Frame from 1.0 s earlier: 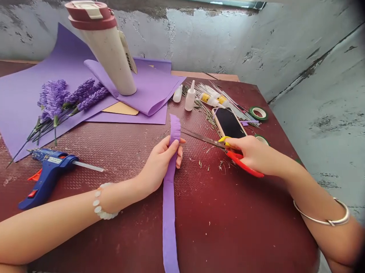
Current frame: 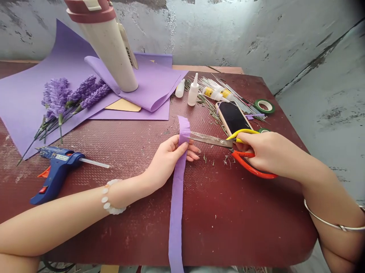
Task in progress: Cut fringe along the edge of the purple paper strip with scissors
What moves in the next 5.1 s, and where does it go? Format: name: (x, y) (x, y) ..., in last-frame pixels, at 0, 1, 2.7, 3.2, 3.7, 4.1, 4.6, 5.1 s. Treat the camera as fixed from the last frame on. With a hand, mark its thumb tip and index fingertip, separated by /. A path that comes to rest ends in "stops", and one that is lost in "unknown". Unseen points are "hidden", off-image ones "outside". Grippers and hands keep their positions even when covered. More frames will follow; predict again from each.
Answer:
scissors with red and yellow handles: (233, 146) (230, 150) hidden (234, 155) (234, 161) (234, 161) (232, 160) (227, 156)
long purple paper strip: (177, 191) (175, 192) (174, 194) (176, 196) (174, 201) (174, 201) (174, 200) (173, 197)
left hand: (195, 140)/(192, 145) (198, 146)/(196, 155) (201, 145)/(196, 161) (205, 145)/(202, 159) (210, 151)/(204, 168) (210, 151)/(206, 166) (209, 151)/(203, 165) (200, 145)/(192, 160)
right hand: (245, 153)/(246, 151) (232, 158)/(231, 157) unknown

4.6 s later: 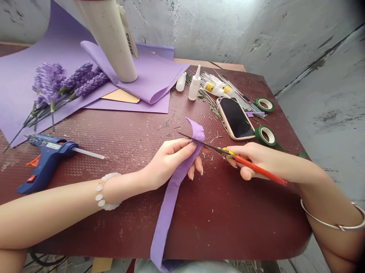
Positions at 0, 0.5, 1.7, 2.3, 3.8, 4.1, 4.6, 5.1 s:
left hand: (210, 142)/(203, 159) (200, 139)/(192, 154) (200, 140)/(195, 156) (202, 141)/(197, 162) (210, 142)/(202, 155) (207, 143)/(202, 159) (206, 144)/(204, 163) (206, 143)/(203, 163)
right hand: (231, 177)/(241, 168) (218, 178)/(232, 159) (217, 162)/(241, 161) (220, 163)/(240, 164) (222, 169)/(248, 165) (227, 170)/(250, 165) (233, 184)/(241, 171) (236, 181)/(246, 169)

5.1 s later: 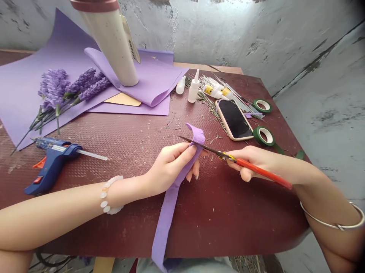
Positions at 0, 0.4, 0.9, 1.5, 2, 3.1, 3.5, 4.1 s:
scissors with red and yellow handles: (232, 159) (232, 158) (231, 157) (225, 150) (225, 152) (233, 156) stops
left hand: (205, 144)/(203, 163) (206, 144)/(203, 163) (206, 144)/(202, 161) (200, 136)/(192, 152) (202, 140)/(193, 154) (204, 140)/(202, 155) (205, 142)/(203, 159) (206, 142)/(203, 158)
right hand: (235, 180)/(245, 169) (230, 176)/(243, 171) (233, 178)/(242, 169) (220, 173)/(228, 156) (214, 174)/(233, 158) (231, 174)/(245, 169) (232, 183)/(242, 171) (231, 179)/(244, 170)

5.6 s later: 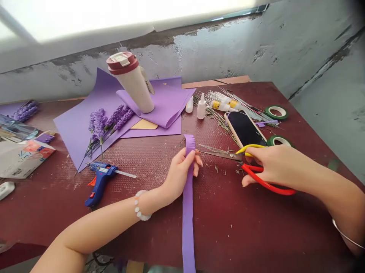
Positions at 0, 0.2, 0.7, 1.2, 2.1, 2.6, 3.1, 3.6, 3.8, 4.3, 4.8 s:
scissors with red and yellow handles: (242, 159) (241, 166) (241, 170) (240, 174) (237, 173) (243, 176) (252, 180) (251, 179) (250, 177) (244, 173) (241, 173)
long purple paper strip: (188, 199) (188, 204) (188, 190) (190, 194) (189, 196) (189, 197) (192, 200) stops
left hand: (200, 148)/(198, 157) (201, 150)/(198, 157) (201, 154)/(200, 160) (212, 163)/(205, 172) (212, 162)/(206, 172) (214, 165)/(209, 176) (208, 165)/(209, 179) (208, 164)/(211, 176) (215, 169)/(212, 179) (212, 164)/(211, 174) (211, 162)/(210, 172)
right hand: (235, 180)/(249, 168) (231, 188)/(247, 174) (232, 194)/(252, 179) (230, 201)/(247, 179) (236, 179)/(245, 181) (244, 185)/(250, 182) (251, 193)/(259, 188) (248, 195)/(260, 189) (248, 204)/(259, 188) (240, 208)/(253, 182) (232, 197)/(253, 182)

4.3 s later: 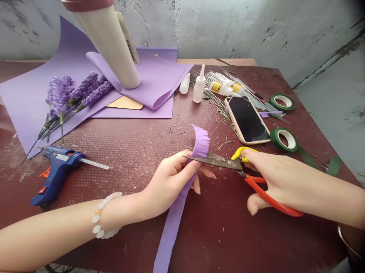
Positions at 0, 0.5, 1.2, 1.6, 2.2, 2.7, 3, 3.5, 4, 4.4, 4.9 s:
long purple paper strip: (180, 199) (180, 199) (180, 199) (179, 202) (176, 207) (177, 193) (178, 200) (178, 199) (179, 199) (180, 201) (179, 197)
left hand: (208, 156)/(206, 168) (207, 153)/(204, 165) (212, 157)/(205, 171) (208, 158)/(203, 172) (208, 157)/(205, 170) (201, 150)/(192, 167) (207, 154)/(200, 168) (208, 151)/(201, 167) (209, 154)/(202, 170) (209, 158)/(207, 167) (208, 153)/(198, 169)
right hand: (234, 207)/(251, 178) (226, 193)/(252, 178) (242, 203)/(253, 182) (241, 189)/(250, 183) (246, 190)/(257, 189) (239, 206)/(250, 179) (226, 199)/(244, 174) (227, 181)/(250, 177) (235, 183)/(246, 183) (246, 191)/(256, 188) (227, 192)/(237, 169)

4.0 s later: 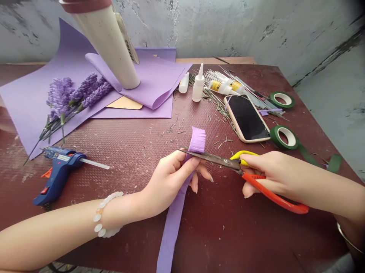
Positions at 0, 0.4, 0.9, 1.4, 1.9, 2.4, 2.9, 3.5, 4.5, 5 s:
scissors with red and yellow handles: (241, 168) (245, 166) (238, 161) (236, 161) (236, 162) (234, 163) (237, 166) (243, 166) (239, 162) (239, 164)
left hand: (208, 152)/(202, 169) (209, 156)/(206, 165) (207, 151)/(197, 167) (209, 152)/(200, 165) (209, 152)/(199, 166) (208, 150)/(199, 168) (205, 152)/(199, 171) (208, 153)/(202, 170) (201, 144)/(193, 167) (206, 152)/(196, 170)
right hand: (235, 181)/(246, 181) (246, 189)/(256, 186) (227, 190)/(237, 167) (225, 190)/(241, 169) (223, 191)/(243, 170) (222, 188)/(246, 172) (235, 184)/(251, 178) (235, 188)/(249, 186) (234, 190)/(240, 167) (235, 195)/(243, 174)

